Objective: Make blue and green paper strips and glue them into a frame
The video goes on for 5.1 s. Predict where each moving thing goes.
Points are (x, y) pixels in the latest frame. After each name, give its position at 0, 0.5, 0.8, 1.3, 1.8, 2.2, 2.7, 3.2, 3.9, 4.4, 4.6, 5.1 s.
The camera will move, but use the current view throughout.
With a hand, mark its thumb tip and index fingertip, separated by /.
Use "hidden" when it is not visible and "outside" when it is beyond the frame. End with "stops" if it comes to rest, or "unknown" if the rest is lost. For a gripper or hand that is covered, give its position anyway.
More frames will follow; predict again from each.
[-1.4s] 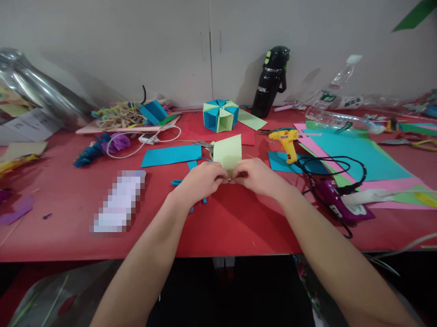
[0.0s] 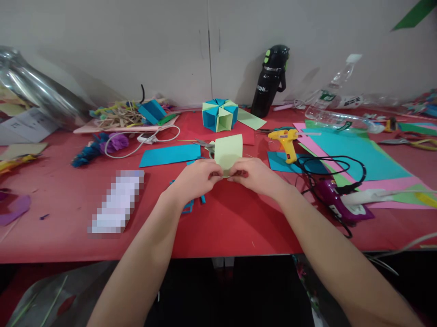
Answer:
left hand: (219, 175)/(222, 180) (219, 176)/(224, 180) (221, 176)/(226, 180) (219, 179)/(223, 183) (216, 180)/(222, 185) (213, 184)/(219, 185) (216, 180)/(220, 182) (214, 179)/(220, 181) (219, 180)/(225, 184) (220, 180)/(224, 185) (223, 180)/(225, 183) (219, 177)/(223, 182)

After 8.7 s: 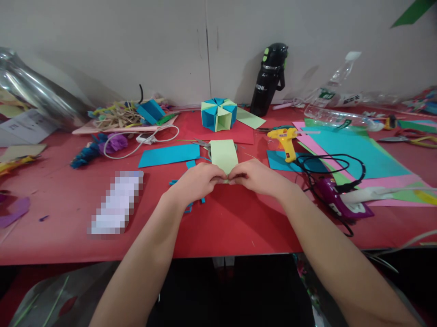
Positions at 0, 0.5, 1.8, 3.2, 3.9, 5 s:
light green paper sheet: (224, 158) (224, 158) (224, 157) (239, 155) (242, 166) (240, 168)
left hand: (218, 179)/(227, 184) (219, 180)/(225, 184) (218, 175)/(228, 178) (227, 169)/(232, 168) (236, 160)/(232, 150) (234, 161)/(227, 149)
right hand: (233, 180)/(227, 185) (235, 177)/(228, 182) (230, 177)/(228, 178) (228, 161)/(240, 169) (228, 163)/(239, 174) (226, 165)/(233, 173)

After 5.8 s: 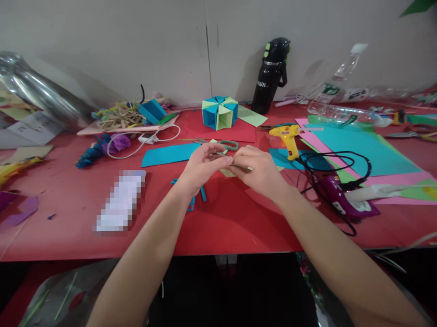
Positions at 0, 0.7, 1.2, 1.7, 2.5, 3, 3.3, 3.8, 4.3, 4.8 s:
light green paper sheet: (236, 169) (233, 177) (235, 163) (230, 147) (229, 156) (231, 156) stops
left hand: (234, 158)/(227, 150) (233, 165)/(233, 162) (225, 157)/(229, 156) (218, 164)/(229, 163) (220, 180)/(231, 184) (221, 178)/(232, 185) (219, 179)/(229, 182) (219, 175)/(228, 179) stops
right hand: (226, 165)/(229, 171) (228, 171)/(232, 176) (238, 156)/(235, 157) (237, 160)/(234, 161) (235, 179)/(232, 182) (233, 179)/(233, 181) (232, 177)/(231, 181) (232, 177)/(234, 180) (232, 174)/(230, 179) (236, 171)/(232, 176)

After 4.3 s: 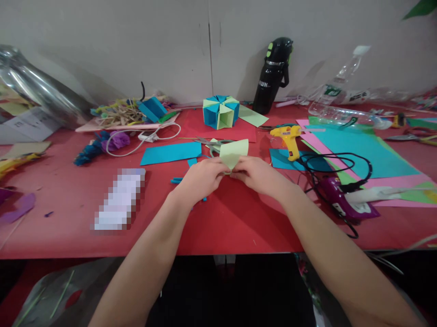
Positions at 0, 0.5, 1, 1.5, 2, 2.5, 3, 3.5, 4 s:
light green paper sheet: (233, 154) (234, 156) (234, 155) (233, 155) (233, 156) (231, 155) (231, 155) (230, 157) (241, 162)
left hand: (220, 174)/(230, 176) (218, 173)/(228, 176) (219, 172)/(229, 175) (216, 171)/(228, 173) (220, 171)/(228, 172) (219, 167)/(229, 167) (220, 163)/(227, 160) (219, 162)/(227, 164) (224, 163)/(232, 165)
right hand: (232, 174)/(230, 179) (236, 171)/(232, 176) (231, 174)/(231, 175) (233, 171)/(230, 175) (237, 169)/(230, 175) (237, 167)/(232, 171) (234, 166)/(232, 170) (232, 165)/(229, 168) (230, 165)/(232, 165)

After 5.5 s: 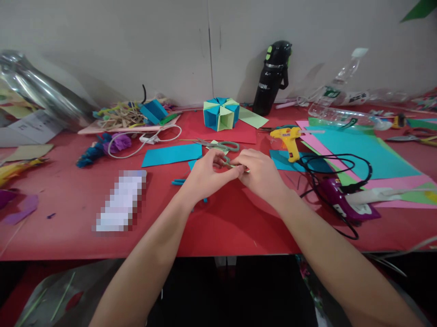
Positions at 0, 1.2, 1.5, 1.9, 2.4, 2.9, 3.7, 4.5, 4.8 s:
light green paper sheet: (236, 164) (234, 170) (233, 179) (234, 173) (235, 175) (230, 185) (236, 175) stops
left hand: (241, 169)/(228, 159) (241, 174)/(230, 164) (234, 185)/(228, 172) (241, 179)/(231, 161) (238, 180)/(226, 161) (233, 197)/(227, 164) (234, 178)/(226, 156) (236, 181)/(230, 163) (237, 182)/(230, 162)
right hand: (237, 166)/(231, 169) (239, 171)/(234, 178) (234, 179)/(227, 186) (240, 172)/(233, 179) (238, 174)/(228, 180) (235, 180)/(225, 191) (232, 172)/(233, 180) (231, 174)/(227, 182) (234, 175)/(231, 183)

